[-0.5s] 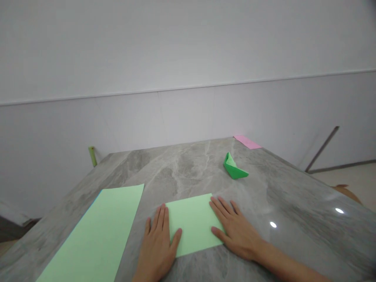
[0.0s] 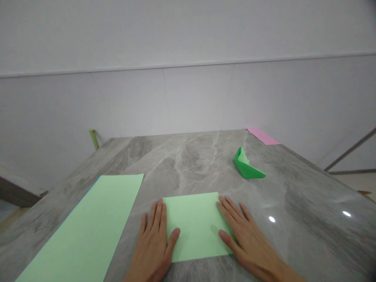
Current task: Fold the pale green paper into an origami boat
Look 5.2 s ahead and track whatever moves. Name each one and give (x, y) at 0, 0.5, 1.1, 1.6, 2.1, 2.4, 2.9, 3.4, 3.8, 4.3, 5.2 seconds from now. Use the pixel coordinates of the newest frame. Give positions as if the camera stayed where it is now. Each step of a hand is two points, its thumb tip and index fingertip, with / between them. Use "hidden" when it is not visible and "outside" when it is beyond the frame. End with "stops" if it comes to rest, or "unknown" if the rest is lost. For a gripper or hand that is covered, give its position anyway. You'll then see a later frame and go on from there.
pale green folded paper: (195, 226) (195, 222) (197, 227) (205, 225) (220, 235) (219, 235) (211, 225) (197, 212) (198, 213) (198, 210) (197, 199)
left hand: (175, 232)/(165, 206) (194, 218)/(192, 194) (188, 209)/(184, 194) (185, 197)/(185, 200) (200, 204)/(199, 207) (200, 204)/(201, 208) (188, 198)/(188, 202) (175, 190)/(175, 195) (175, 190)/(175, 194) (161, 182)/(162, 186) (173, 186)/(175, 187)
right hand: (221, 232)/(216, 204) (193, 219)/(190, 197) (206, 204)/(204, 188) (209, 194)/(210, 196) (204, 200)/(203, 201) (206, 199)/(204, 202) (214, 190)/(212, 193) (231, 177)/(229, 178) (216, 184)/(217, 186) (219, 181)/(219, 186) (218, 179)/(218, 184)

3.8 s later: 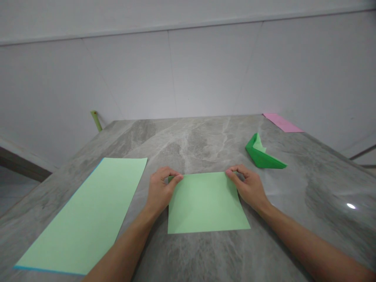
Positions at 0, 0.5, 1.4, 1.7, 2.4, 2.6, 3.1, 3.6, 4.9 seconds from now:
pale green folded paper: (206, 201) (205, 197) (205, 187) (209, 177) (205, 171) (206, 171) (205, 177) stops
left hand: (181, 175)/(180, 180) (165, 166)/(166, 171) (179, 171)/(181, 172) (186, 177)/(188, 185) (184, 176)/(186, 181) (184, 176)/(186, 180) (181, 171)/(184, 172) (153, 159)/(172, 157) (165, 177)/(167, 155)
right hand: (227, 171)/(227, 174) (230, 169)/(230, 174) (229, 167)/(228, 172) (234, 164)/(235, 171) (233, 166)/(233, 173) stops

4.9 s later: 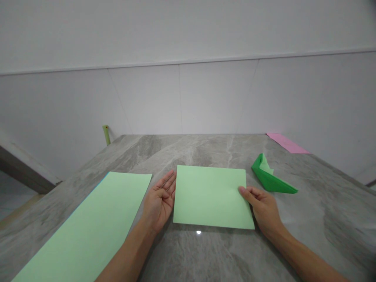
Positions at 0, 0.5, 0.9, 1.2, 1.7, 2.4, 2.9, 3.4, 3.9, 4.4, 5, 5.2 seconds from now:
pale green folded paper: (212, 197) (209, 201) (209, 211) (219, 245) (213, 216) (203, 219) (204, 215) (204, 216) (204, 214) (205, 209) (203, 206) (203, 205)
left hand: (171, 196)/(173, 172) (184, 189)/(187, 188) (186, 191)/(188, 196) (196, 207)/(195, 219) (193, 196)/(195, 200) (182, 194)/(186, 195) (190, 200)/(189, 194) (192, 210)/(197, 197) (196, 235)/(207, 213) (195, 223)/(205, 206) (206, 240)/(208, 232) (207, 242)/(209, 224)
right hand: (239, 189)/(239, 198) (238, 192)/(240, 203) (239, 189)/(236, 188) (226, 213)/(222, 209) (228, 197)/(229, 206) (229, 199)/(224, 203) (225, 202)/(222, 200) (225, 206)/(221, 201) (225, 206)/(220, 200) (225, 207)/(218, 199) stops

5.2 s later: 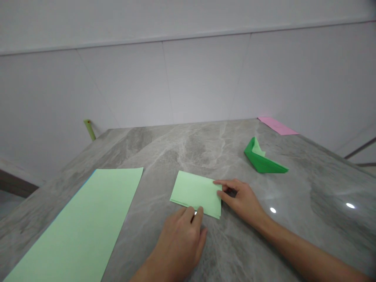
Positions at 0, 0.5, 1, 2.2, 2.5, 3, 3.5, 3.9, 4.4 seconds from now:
pale green folded paper: (197, 193) (201, 194) (211, 200) stops
left hand: (203, 228)/(205, 210) (199, 223)/(203, 209) (202, 226)/(208, 212) (194, 207)/(198, 200) (194, 208)/(199, 199) (194, 208)/(198, 199) (197, 216)/(198, 199) (202, 229)/(197, 199) (203, 229)/(197, 199)
right hand: (220, 191)/(213, 184) (220, 198)/(216, 188) (218, 211)/(207, 191) (214, 223)/(202, 197) (215, 224)/(202, 198) unknown

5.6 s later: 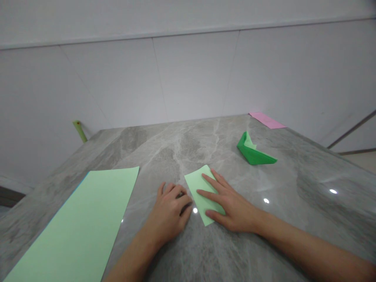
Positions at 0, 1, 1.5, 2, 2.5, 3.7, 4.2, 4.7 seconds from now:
pale green folded paper: (206, 194) (206, 195) (205, 195) (205, 195) (207, 194) (211, 198) (213, 197) (210, 194)
left hand: (191, 207)/(195, 207) (192, 205)/(196, 201) (205, 214)/(192, 184) (207, 214)/(193, 180) (206, 219)/(196, 181) unknown
right hand: (209, 215)/(198, 192) (209, 215)/(197, 192) (207, 215)/(197, 193) (206, 214)/(198, 187) (204, 202)/(206, 174) (215, 242)/(207, 184) outside/(220, 205) outside/(231, 224)

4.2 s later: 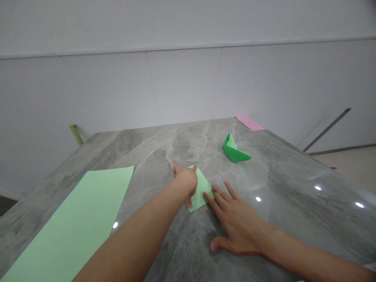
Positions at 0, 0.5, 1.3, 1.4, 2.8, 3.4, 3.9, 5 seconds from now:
pale green folded paper: (197, 188) (196, 188) (194, 186) (195, 187) (188, 195) (195, 208) (196, 207) (173, 177)
right hand: (209, 251)/(203, 195) (220, 262)/(211, 209) (207, 182)/(210, 157) (205, 179)/(209, 156) (183, 174)/(183, 173) (179, 180)/(180, 179) (179, 181)/(178, 171) (189, 159)/(190, 162)

